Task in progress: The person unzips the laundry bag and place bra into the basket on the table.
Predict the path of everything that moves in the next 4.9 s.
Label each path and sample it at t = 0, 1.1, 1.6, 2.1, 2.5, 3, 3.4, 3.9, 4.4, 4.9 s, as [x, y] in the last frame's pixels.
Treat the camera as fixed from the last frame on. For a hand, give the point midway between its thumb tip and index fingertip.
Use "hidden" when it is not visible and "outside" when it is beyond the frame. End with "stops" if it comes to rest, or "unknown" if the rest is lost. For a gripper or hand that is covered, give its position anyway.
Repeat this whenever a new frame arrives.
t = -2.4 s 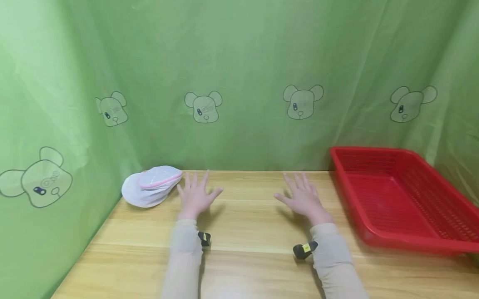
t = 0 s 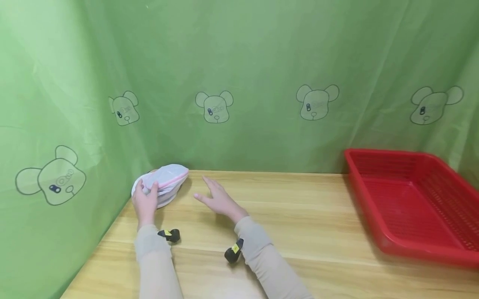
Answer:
round white mesh laundry bag with pink zipper: hidden [161, 184] [160, 184] [162, 182] [165, 182] [175, 180] [178, 181] [188, 182] [202, 182] [213, 182]

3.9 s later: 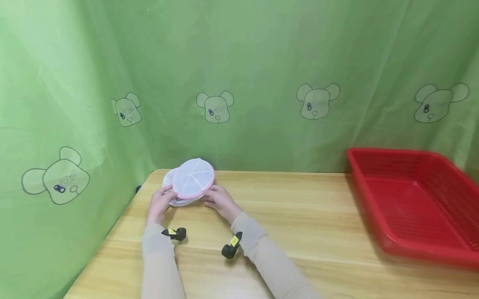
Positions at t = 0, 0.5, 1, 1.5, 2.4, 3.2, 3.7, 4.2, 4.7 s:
round white mesh laundry bag with pink zipper: [189, 182] [203, 181] [214, 181] [223, 183] [241, 188] [253, 196] stops
left hand: [188, 189] [201, 188] [213, 188] [221, 190] [236, 193] [246, 198] [246, 197] [239, 191] [237, 189]
right hand: [214, 191] [228, 192] [241, 194] [248, 198] [263, 207] [269, 216] [279, 214] [292, 197] [294, 194]

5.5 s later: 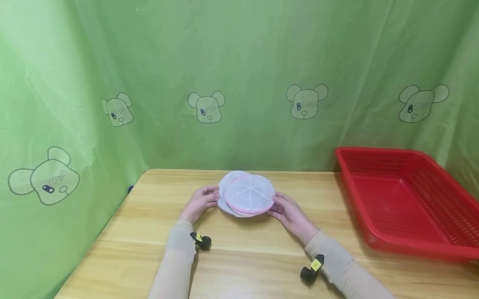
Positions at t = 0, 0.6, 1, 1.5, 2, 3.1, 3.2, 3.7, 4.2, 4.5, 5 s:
right hand: [284, 194] [279, 198] [277, 201] [274, 202] [278, 199] [277, 197] [277, 197] [277, 201] stops

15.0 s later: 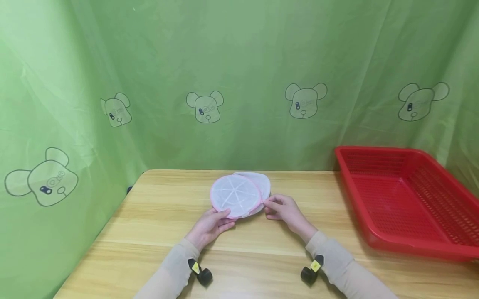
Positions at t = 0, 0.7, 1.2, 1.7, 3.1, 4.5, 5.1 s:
right hand: [275, 203] [276, 201] [277, 201] [278, 199] [269, 212] [271, 210] [272, 209]

